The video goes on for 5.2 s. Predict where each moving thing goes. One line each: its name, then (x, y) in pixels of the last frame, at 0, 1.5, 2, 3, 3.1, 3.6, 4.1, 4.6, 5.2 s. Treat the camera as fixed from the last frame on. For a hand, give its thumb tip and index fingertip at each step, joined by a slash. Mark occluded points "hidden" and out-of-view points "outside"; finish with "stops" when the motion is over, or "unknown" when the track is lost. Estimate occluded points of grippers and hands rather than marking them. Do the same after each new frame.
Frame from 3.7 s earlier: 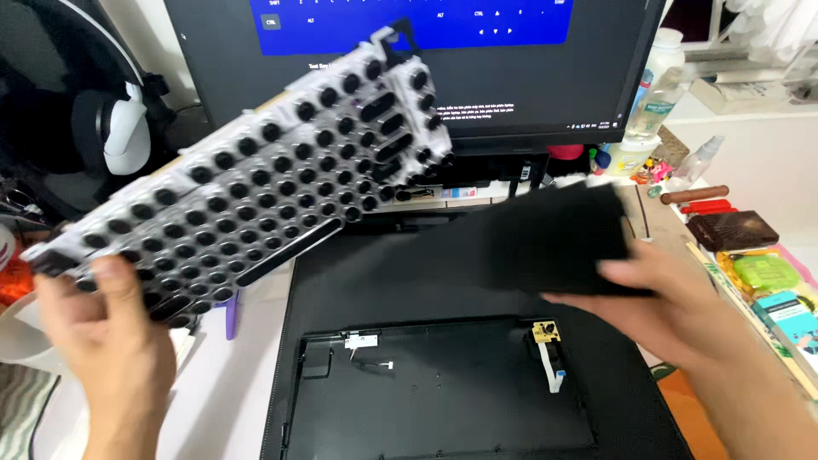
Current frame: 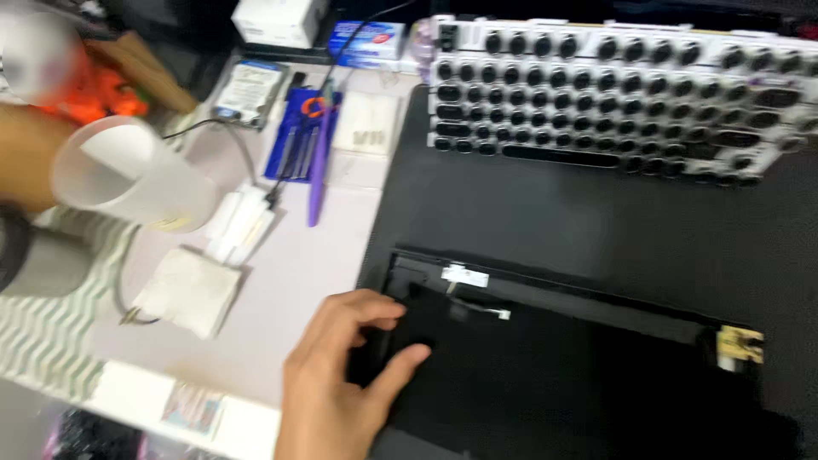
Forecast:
black foam sheet: (562, 390) (514, 373) (554, 379) (579, 396) (581, 397) (578, 389) (579, 392) (582, 386) (585, 387)
white ribbon cable with blue tip: (704, 378) (704, 378) (704, 378) (751, 371) (760, 352) (775, 366) (789, 347) (750, 412) (762, 415)
left hand: (423, 344)/(402, 316) (363, 322)/(358, 284) outside/(581, 413) outside outside outside/(737, 442) outside/(754, 443) outside/(766, 427) outside/(764, 425)

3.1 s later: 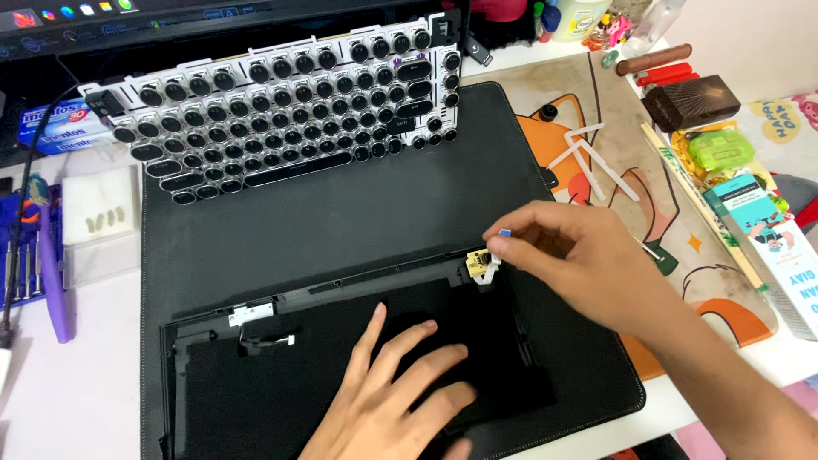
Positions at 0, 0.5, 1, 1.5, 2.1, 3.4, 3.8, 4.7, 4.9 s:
black foam sheet: (351, 377) (350, 370) (349, 373) (342, 367) (339, 374) (351, 369) (356, 365) (364, 368) (362, 359)
white ribbon cable with blue tip: (493, 263) (499, 270) (492, 254) (486, 315) (493, 313) stops
left hand: (467, 429)/(458, 401) (477, 423)/(472, 347) (484, 402)/(481, 341) (482, 411)/(479, 325) (475, 411)/(473, 326) (437, 439)/(432, 354) (437, 425)/(434, 409) (484, 361)/(473, 295) (476, 351)/(475, 292)
right hand: (494, 245)/(488, 249) (506, 263)/(495, 268) (500, 244)/(487, 243) (501, 376)/(480, 336) (530, 317)/(522, 307) (513, 370)/(509, 342) (525, 385)/(517, 376) (542, 329)/(516, 310) (536, 303)/(499, 281)

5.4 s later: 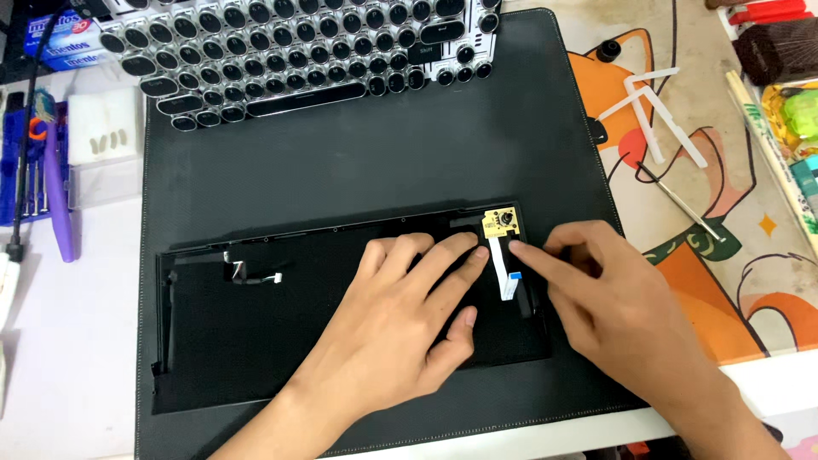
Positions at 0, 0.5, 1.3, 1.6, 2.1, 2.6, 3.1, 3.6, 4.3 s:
black foam sheet: (345, 309) (343, 312) (326, 326) stops
thin silver screwdriver: (679, 204) (679, 204) (679, 204) (679, 204) (679, 204) (679, 204) (645, 213) (567, 204) (549, 205)
left hand: (472, 310)/(484, 252) (468, 304)/(480, 267) (468, 304)/(480, 264) (467, 304)/(479, 265) (471, 307)/(483, 273) (468, 276)/(474, 249) (495, 245)/(503, 209) (494, 248)/(516, 208) (495, 246)/(513, 198)
right hand: (561, 270)/(516, 247) (516, 301)/(518, 294) (533, 283)/(523, 280) (536, 280)/(522, 273) (565, 256)/(555, 242) (714, 216)/(714, 210) (681, 223)/(683, 209) (568, 205)/(568, 199) (547, 213)/(552, 186)

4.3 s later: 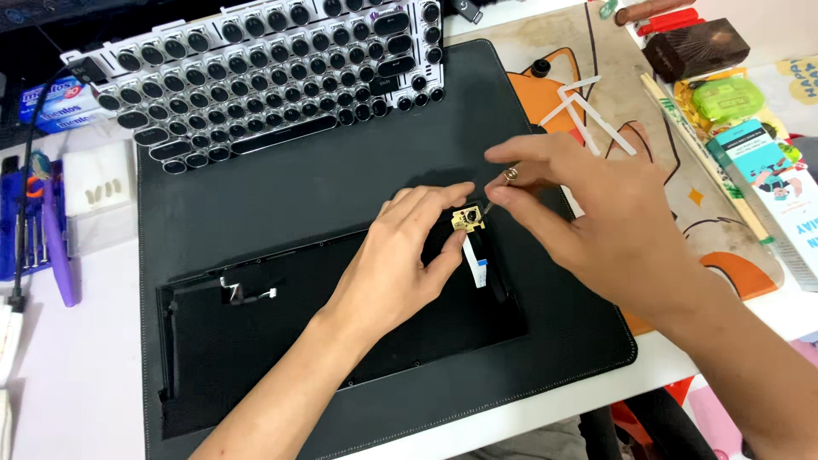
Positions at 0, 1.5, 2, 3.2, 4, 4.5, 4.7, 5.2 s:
thin silver screwdriver: (498, 192) (484, 193) (485, 184) hidden (465, 190) (463, 187) (463, 185) (478, 187)
left hand: (462, 236)/(471, 192) (463, 237)/(463, 175) (463, 237)/(458, 167) (460, 239)/(454, 164) (433, 235)/(442, 155) (442, 239)/(443, 150) (443, 241)/(440, 155) (478, 243)/(452, 141)
right hand: (496, 197)/(496, 174) (483, 195)/(468, 158) (480, 179)/(467, 123) (475, 185)/(423, 139) (473, 191)/(436, 135) (459, 181)/(440, 145) (474, 183)/(432, 148) (489, 176)/(449, 138)

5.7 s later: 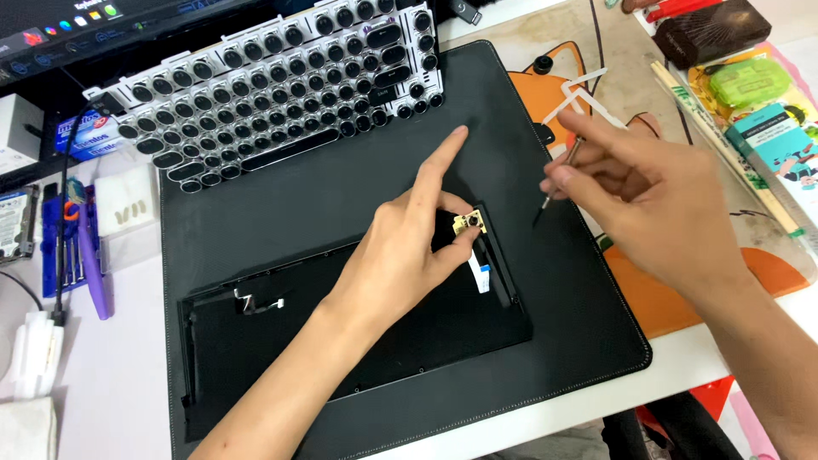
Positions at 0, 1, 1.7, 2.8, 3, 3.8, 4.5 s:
small yellow and white circuit board: (469, 222) (468, 222) (465, 223) (464, 224) (464, 224) (448, 223) (384, 295)
white ribbon cable with blue tip: (481, 275) (480, 276) (477, 279) (476, 279) (475, 279) (460, 285) (401, 344)
thin silver screwdriver: (557, 179) hidden (506, 176) (489, 195) (481, 205) (530, 214) (456, 240)
left hand: (473, 239)/(457, 130) (473, 242)/(449, 135) (471, 242)/(443, 142) (470, 244)/(443, 143) (468, 242)/(441, 143) (458, 242)/(409, 129) (385, 318)/(340, 222)
right hand: (559, 176)/(556, 119) (500, 220)/(497, 212) (508, 208)/(513, 175) (493, 220)/(483, 180) (496, 219)/(469, 195) (527, 205)/(513, 161) (400, 307)/(389, 293)

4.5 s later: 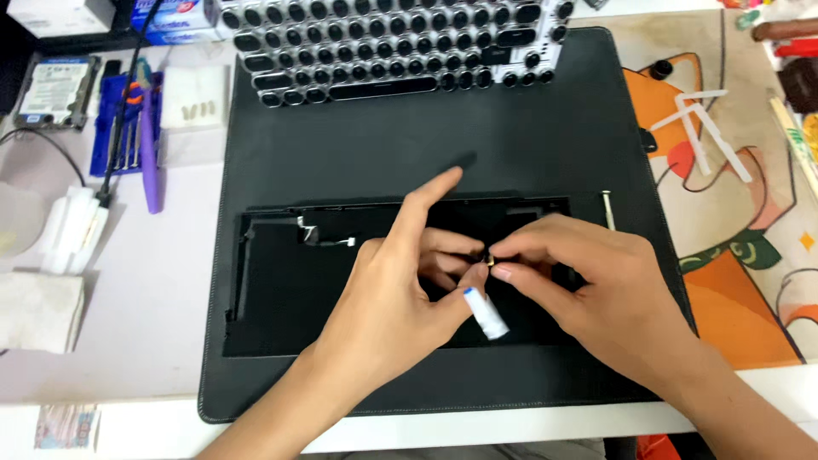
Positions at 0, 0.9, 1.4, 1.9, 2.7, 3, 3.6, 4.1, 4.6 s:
small yellow and white circuit board: (488, 259) (469, 257) (468, 250) (422, 260) (458, 300) (468, 307) (465, 315) (459, 305) (459, 322)
white ribbon cable with blue tip: (486, 314) (414, 243) (413, 241) (371, 272) (454, 267) (461, 239) (478, 251) (483, 246) (511, 265)
left hand: (488, 283)/(461, 172) (461, 276)/(452, 183) (467, 274)/(451, 182) (434, 294)/(404, 184) (442, 320)/(444, 295) (444, 321)/(442, 289) (464, 324)/(465, 310) (454, 313)/(455, 300) (466, 326)/(471, 316)
right hand: (499, 276)/(491, 259) (501, 267)/(473, 230) (503, 279)/(487, 240) (535, 252)/(517, 243) (485, 280)/(472, 258) (500, 289)/(493, 298) (481, 310)/(486, 310) (490, 293)/(490, 297) (488, 305)/(483, 310)

